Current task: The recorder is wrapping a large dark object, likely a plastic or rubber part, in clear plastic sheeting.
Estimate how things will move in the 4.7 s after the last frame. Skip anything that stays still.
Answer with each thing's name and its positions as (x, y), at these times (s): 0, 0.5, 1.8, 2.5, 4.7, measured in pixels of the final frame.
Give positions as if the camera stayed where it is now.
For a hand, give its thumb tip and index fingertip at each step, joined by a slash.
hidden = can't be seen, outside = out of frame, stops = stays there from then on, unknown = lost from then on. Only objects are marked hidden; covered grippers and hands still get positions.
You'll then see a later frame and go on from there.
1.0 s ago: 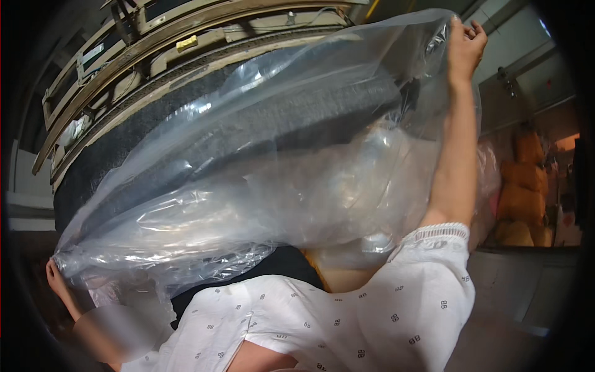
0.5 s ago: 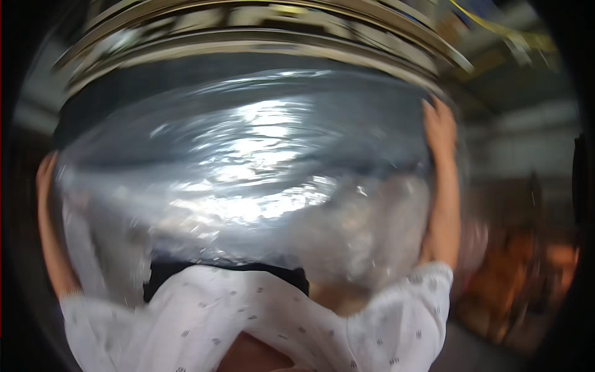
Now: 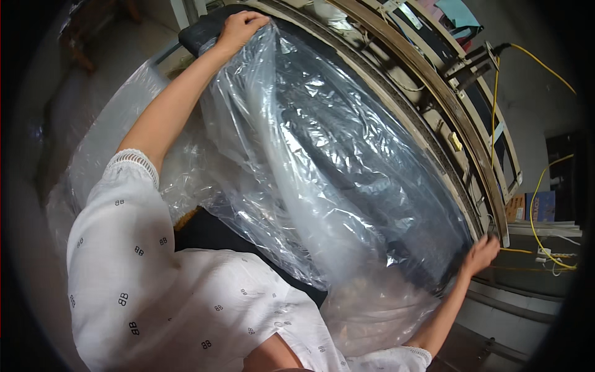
large clear plastic sheet: (321, 181) (295, 169) (355, 229) (355, 219) (331, 216)
left hand: (267, 20)/(264, 18) (273, 19)/(270, 18) (205, 14)/(205, 11) (201, 15)/(203, 11) (109, 28)/(113, 22)
right hand: (487, 236)/(492, 234) (278, 61)/(284, 53) (399, 309)/(398, 310) (383, 317)/(383, 320) (448, 209)/(447, 214)

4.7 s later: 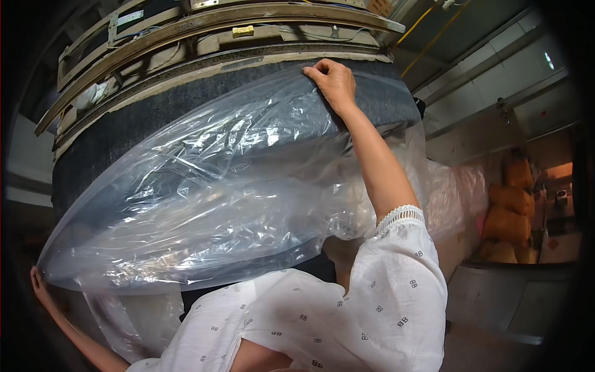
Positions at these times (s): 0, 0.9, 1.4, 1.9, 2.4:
large clear plastic sheet: (237, 191) (228, 158) (234, 148) (238, 147) (222, 168)
left hand: (35, 271)/(33, 265) (56, 159)/(58, 157) (57, 147)/(54, 149) (58, 148)/(58, 146) unknown
right hand: (308, 71)/(316, 74) (352, 46)/(354, 47) (354, 45)/(367, 49) (373, 40)/(374, 46) (305, 80)/(304, 76)

